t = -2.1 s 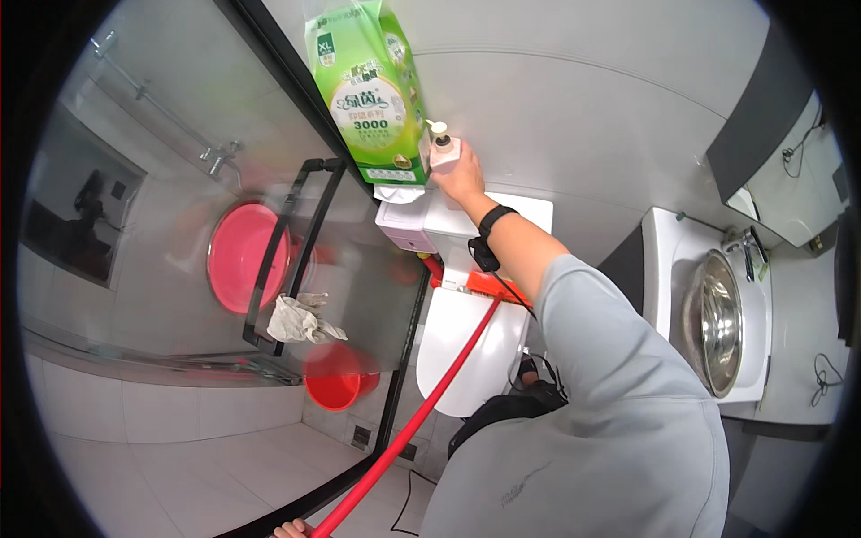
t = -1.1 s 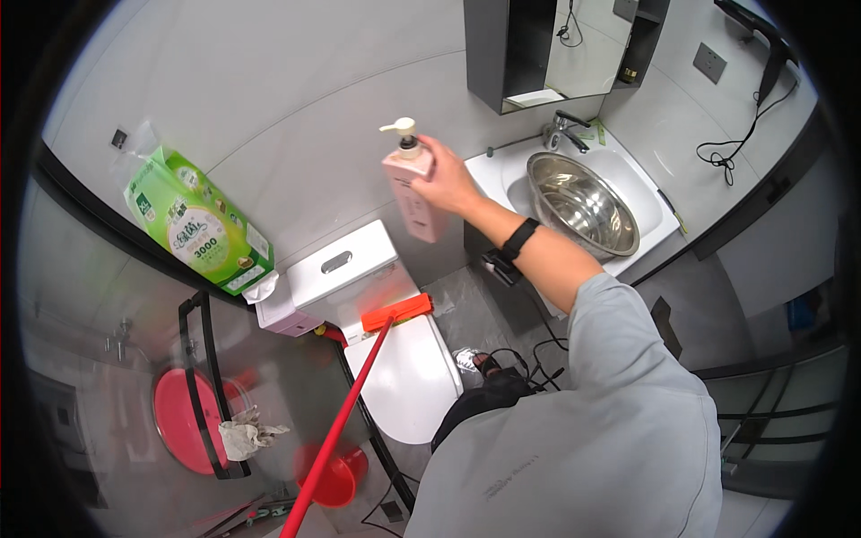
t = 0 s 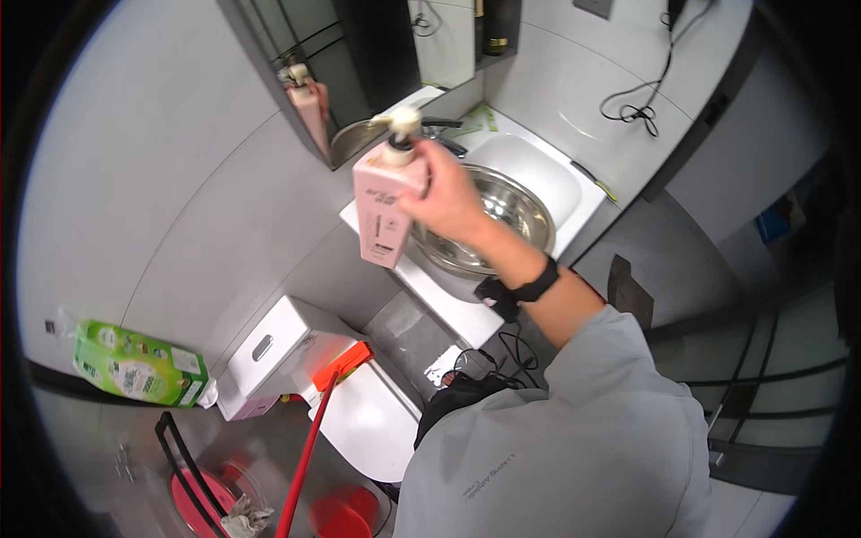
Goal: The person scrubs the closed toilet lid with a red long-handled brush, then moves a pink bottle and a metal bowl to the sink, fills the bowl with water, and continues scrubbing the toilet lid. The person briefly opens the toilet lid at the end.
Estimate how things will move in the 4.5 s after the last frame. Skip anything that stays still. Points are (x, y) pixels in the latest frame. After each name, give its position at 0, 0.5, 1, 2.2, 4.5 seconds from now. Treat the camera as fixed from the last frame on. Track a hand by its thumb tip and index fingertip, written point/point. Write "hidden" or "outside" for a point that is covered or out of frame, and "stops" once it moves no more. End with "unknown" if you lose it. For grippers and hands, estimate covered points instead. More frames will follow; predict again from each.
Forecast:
red long-handled brush: (308, 445) hidden hidden (363, 509) (261, 499)
pink pump bottle: (387, 199) (604, 169) (598, 170) (588, 187) (588, 187)
right hand: (403, 194)/(408, 147) (613, 165)/(630, 138) (610, 161)/(628, 144) (321, 437)/(329, 448) (238, 416)/(246, 424)

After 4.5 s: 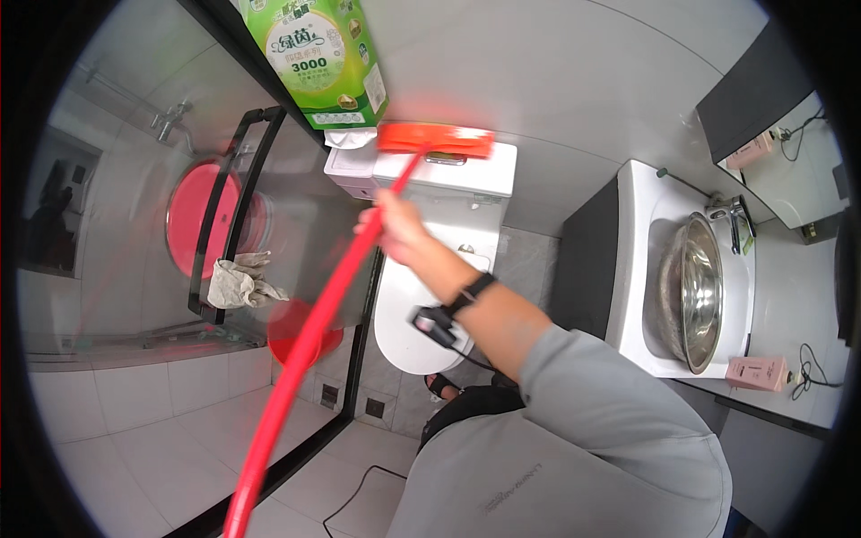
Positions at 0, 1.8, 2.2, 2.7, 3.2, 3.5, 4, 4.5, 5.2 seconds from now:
red long-handled brush: (328, 303) (309, 306) (277, 315) (281, 333) (291, 336) (327, 338) (319, 262) (326, 241) (302, 300)
right hand: (378, 188)/(374, 203) (353, 212)/(349, 227) (320, 202)/(317, 215) (323, 218)/(322, 232) (336, 212)/(335, 224) (370, 225)/(364, 238) (592, 306)/(576, 297) (689, 343)/(681, 344) (692, 359)/(693, 357)

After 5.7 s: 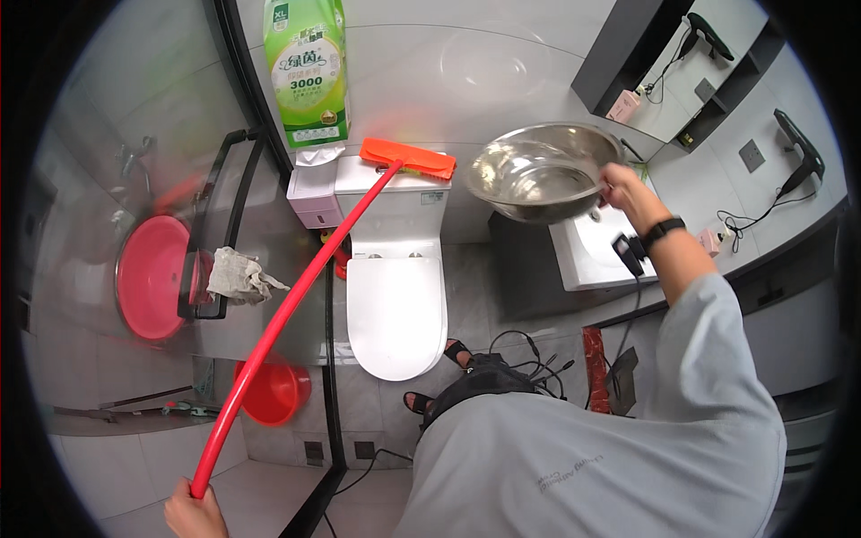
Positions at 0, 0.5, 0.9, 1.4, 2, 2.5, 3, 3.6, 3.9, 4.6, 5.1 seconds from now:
red long-handled brush: (293, 299) (300, 315) (299, 326) (287, 324) (280, 336) (280, 367) (296, 384) (376, 401) (374, 410) (361, 398) (357, 392)
stainless steel bowl: (545, 172) (513, 148) (543, 159) (506, 154) (558, 171) (564, 200) (486, 174) (522, 151) (599, 202) (633, 219) (631, 218)
left hand: (207, 484)/(193, 486) (221, 502)/(217, 512) outside (240, 531)/outside outside outside unknown
right hand: (598, 179)/(597, 177) (579, 152)/(578, 151) (605, 157)/(608, 156) (557, 131)/(550, 126) (625, 184)/(631, 173) (620, 190)/(613, 168) (515, 156)/(515, 117) (579, 143)/(580, 102) (649, 223)/(648, 216) (653, 255)/(656, 257) (649, 260)/(652, 258)

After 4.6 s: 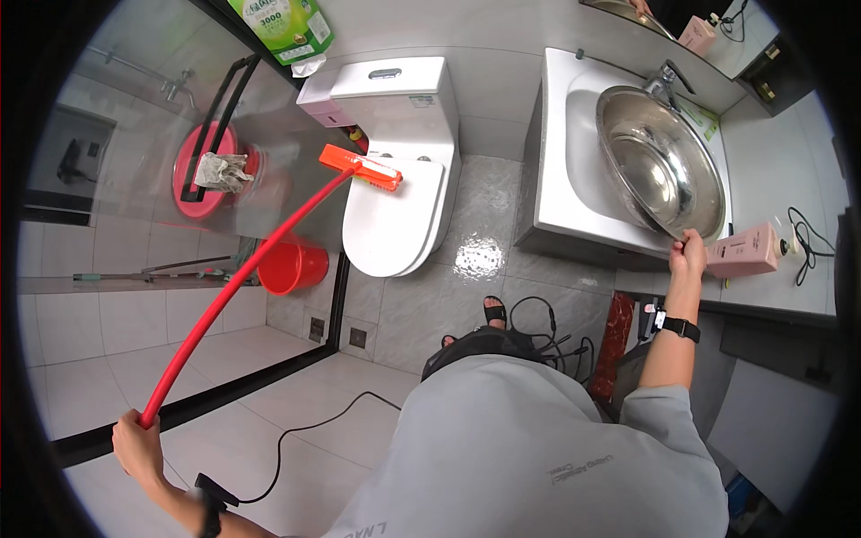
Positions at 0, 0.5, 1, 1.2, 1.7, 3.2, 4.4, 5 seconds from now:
red long-handled brush: (246, 269) (269, 268) (268, 253) (274, 247) (291, 240) (289, 243) (277, 286) (287, 275)
left hand: (148, 419)/(140, 428) (173, 422)/(165, 432) (155, 397)/(144, 403) (157, 400)/(145, 401) (162, 394)/(149, 395) (156, 400)/(142, 406) (235, 465)/(224, 473) (283, 458)/(278, 466)
right hand: (685, 227)/(689, 231) (681, 232)/(687, 232) (686, 229)/(701, 240) (697, 227)/(723, 228) (700, 99)/(692, 109) (667, 126)/(661, 125) (526, 131)/(527, 131) (299, 200)/(300, 216)

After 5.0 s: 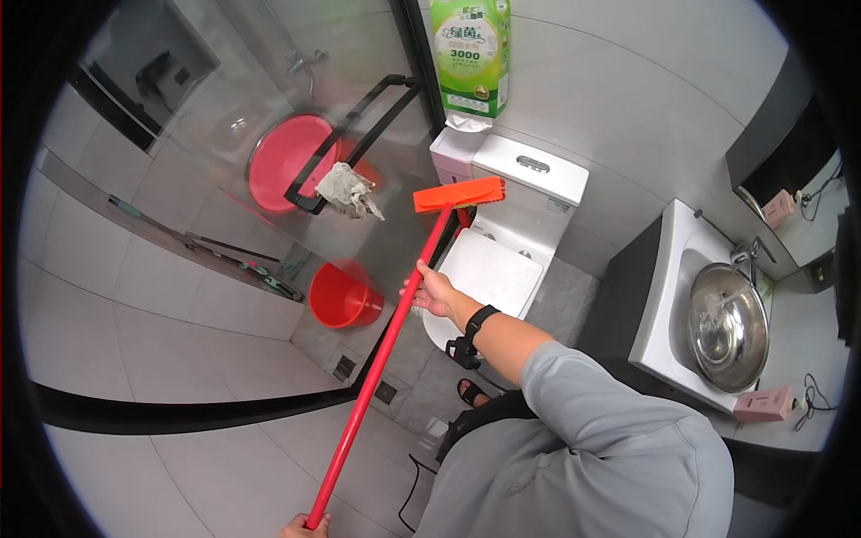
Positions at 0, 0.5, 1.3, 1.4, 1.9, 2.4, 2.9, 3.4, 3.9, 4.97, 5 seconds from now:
red long-handled brush: (390, 336) (401, 326) (389, 239) (390, 244) (395, 244) (397, 254) (397, 260) (403, 269) (458, 324) (470, 310) (463, 306)
left hand: (324, 514)/(312, 518) (359, 528)/(354, 534) (299, 391)/(292, 399) (291, 386)/(284, 392) (291, 385)/(285, 392) (309, 409)/(301, 420) (315, 439)/(314, 453) (327, 447)/(328, 460) (316, 473)/(314, 480) (300, 448)/(279, 445) (299, 445)/(277, 442)
right hand: (418, 258)/(409, 273) (410, 257)/(405, 269) (423, 181)/(418, 191) (430, 186)/(424, 196) (434, 186)/(428, 200) (427, 193)/(426, 205) (418, 204)/(417, 215) (423, 212)/(424, 222) (473, 281)/(472, 289) (483, 279)/(479, 284) (478, 275)/(474, 280)

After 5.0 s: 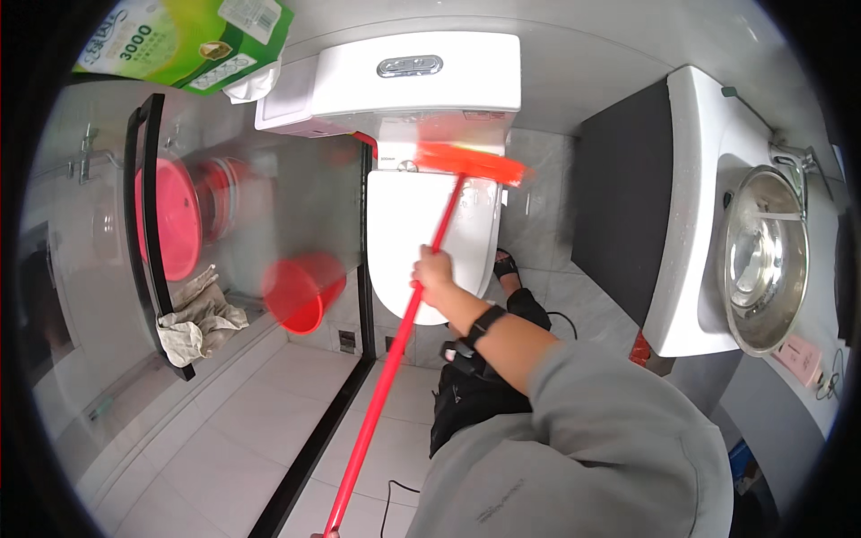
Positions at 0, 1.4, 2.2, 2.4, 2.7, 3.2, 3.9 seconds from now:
red long-handled brush: (410, 315) (379, 307) (433, 311) (358, 296) (432, 309) (395, 313) (431, 319)
left hand: outside/(328, 536) outside outside outside outside outside outside
right hand: (415, 242)/(412, 254) (389, 238)/(386, 249) (433, 246)/(432, 258) (360, 235)/(361, 245) (429, 246)/(430, 257) (404, 238)/(406, 248) (431, 244)/(432, 255)

